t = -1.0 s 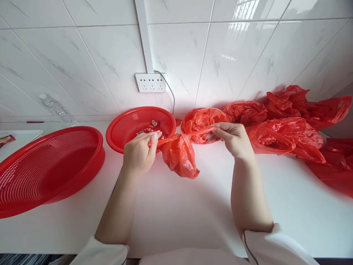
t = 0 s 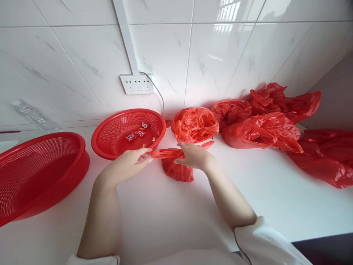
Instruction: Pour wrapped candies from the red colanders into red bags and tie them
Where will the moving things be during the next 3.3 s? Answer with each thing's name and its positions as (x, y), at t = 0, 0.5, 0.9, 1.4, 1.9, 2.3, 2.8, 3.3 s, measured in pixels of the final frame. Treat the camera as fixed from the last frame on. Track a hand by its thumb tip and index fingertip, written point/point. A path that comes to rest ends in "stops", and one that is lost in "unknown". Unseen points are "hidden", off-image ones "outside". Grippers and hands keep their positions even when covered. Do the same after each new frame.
red plastic bag: (178, 166) (229, 176) (347, 138) (315, 140) stops
red plastic bag: hidden hidden hidden hidden (199, 113) (231, 101) (174, 158) (181, 170)
left hand: (153, 158)/(155, 150) (150, 155)/(150, 150) (150, 154)/(149, 150) (148, 158)/(149, 153) (146, 158)/(148, 152) (152, 155)/(153, 148) (156, 151)/(164, 142) (148, 171)/(149, 157)
right hand: (178, 161)/(179, 149) (239, 163)/(232, 158) (343, 121)/outside (236, 127)/(232, 124) (206, 118)/(203, 115) (228, 113)/(229, 100) (179, 140)/(175, 132) (203, 147)/(194, 143)

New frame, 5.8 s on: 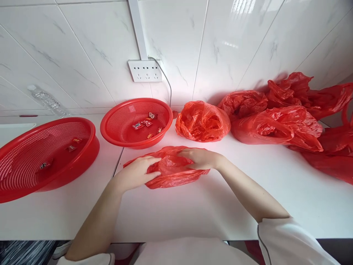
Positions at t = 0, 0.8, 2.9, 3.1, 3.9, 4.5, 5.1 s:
small red colander: (136, 123) (137, 123) hidden (157, 114) (149, 116) stops
red and white candy with black character: (137, 125) (137, 125) (137, 125) (163, 138) (167, 134) (169, 131) (177, 172)
left hand: (159, 171)/(163, 159) (133, 146)/(140, 147) unknown

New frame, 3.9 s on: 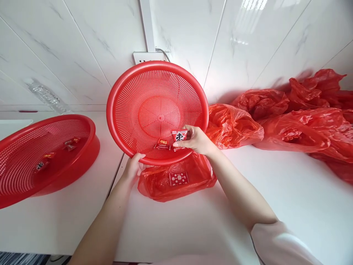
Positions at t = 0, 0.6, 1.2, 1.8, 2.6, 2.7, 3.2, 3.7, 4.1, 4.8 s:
small red colander: (158, 113) (157, 113) (157, 113) (163, 115) (161, 114) (162, 114) (169, 114) (161, 113) (161, 113) (167, 114)
red and white candy with black character: (179, 135) (181, 132) (189, 180) (189, 180) (189, 180) hidden hidden hidden hidden hidden
dark brown wrapped candy: (164, 112) (164, 112) (164, 112) (180, 141) (189, 156) (192, 175) stops
white candy with red edges: (162, 147) (162, 147) (162, 147) (162, 147) (162, 147) (162, 147) (165, 150) (171, 137) (172, 143) hidden
right hand: (175, 146)/(177, 136) (188, 118)/(173, 127) (182, 156)/(181, 158) (182, 138)/(179, 137) (184, 151)/(187, 153) (183, 152)/(187, 155) (172, 152)/(167, 148) (180, 140)/(172, 137) (181, 142)/(173, 140) (175, 146)/(172, 142)

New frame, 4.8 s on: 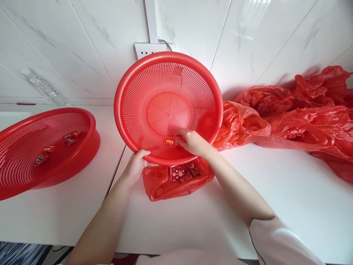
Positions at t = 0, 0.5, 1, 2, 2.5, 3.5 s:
small red colander: (168, 109) (167, 106) (164, 106) (164, 109) (174, 109) (157, 118)
small red and orange candy: (169, 141) (171, 142) (182, 165) hidden hidden hidden
dark red and gold candy: hidden hidden (176, 143) (181, 157) (182, 172) (182, 172)
small red and orange candy: (178, 136) (178, 136) (178, 136) (178, 136) (183, 136) (188, 164)
left hand: (151, 151)/(158, 149) (150, 151)/(157, 147) (150, 151)/(156, 149) (149, 150)/(156, 149) (153, 153)/(158, 148) (134, 141)/(140, 142)
right hand: (176, 142)/(173, 138) (178, 140)/(171, 140) (188, 143)/(180, 143) (180, 151)/(176, 154) (183, 140)/(182, 139) (193, 160)/(188, 163)

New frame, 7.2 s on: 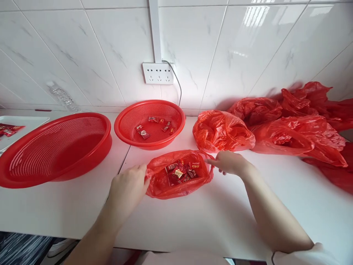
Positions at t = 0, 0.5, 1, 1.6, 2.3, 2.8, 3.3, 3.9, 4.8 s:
red plastic bag: (179, 174) (186, 148) (176, 142) (174, 166) (165, 163) (177, 170) (186, 158) (186, 167) (256, 187)
left hand: (148, 176)/(144, 179) (130, 108)/(131, 105) (152, 114)/(136, 88) (194, 151)/(194, 148) (175, 128)/(181, 140) (180, 140)/(193, 134) (170, 135)/(178, 134) (148, 157)/(150, 170) (155, 158)/(154, 163)
right hand: (209, 161)/(222, 171) (242, 102)/(237, 101) (219, 125)/(223, 92) (183, 141)/(178, 142) (190, 169)/(184, 172) (187, 139)/(179, 123) (206, 136)/(196, 135) (227, 149)/(225, 147) (280, 180)/(269, 177)

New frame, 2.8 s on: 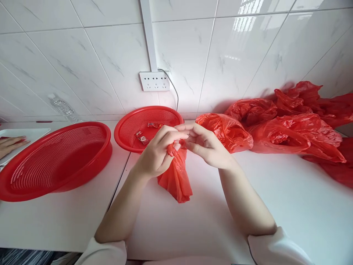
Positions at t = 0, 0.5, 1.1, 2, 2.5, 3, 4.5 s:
red plastic bag: (175, 174) (184, 162) (186, 171) (257, 188) outside (349, 176) (349, 176)
red plastic bag: hidden hidden hidden hidden hidden (213, 123) (201, 102)
left hand: (178, 145)/(190, 139) (169, 140)/(176, 139) (148, 162)/(151, 175) (156, 163)/(155, 168) (158, 165)/(157, 171) (159, 167)/(159, 170) (183, 114)/(191, 109)
right hand: (185, 143)/(176, 128) (204, 140)/(194, 139) (226, 151)/(224, 149) (280, 180)/(270, 178) (306, 155)/(300, 151) (205, 133)/(213, 120) (243, 104)/(234, 103)

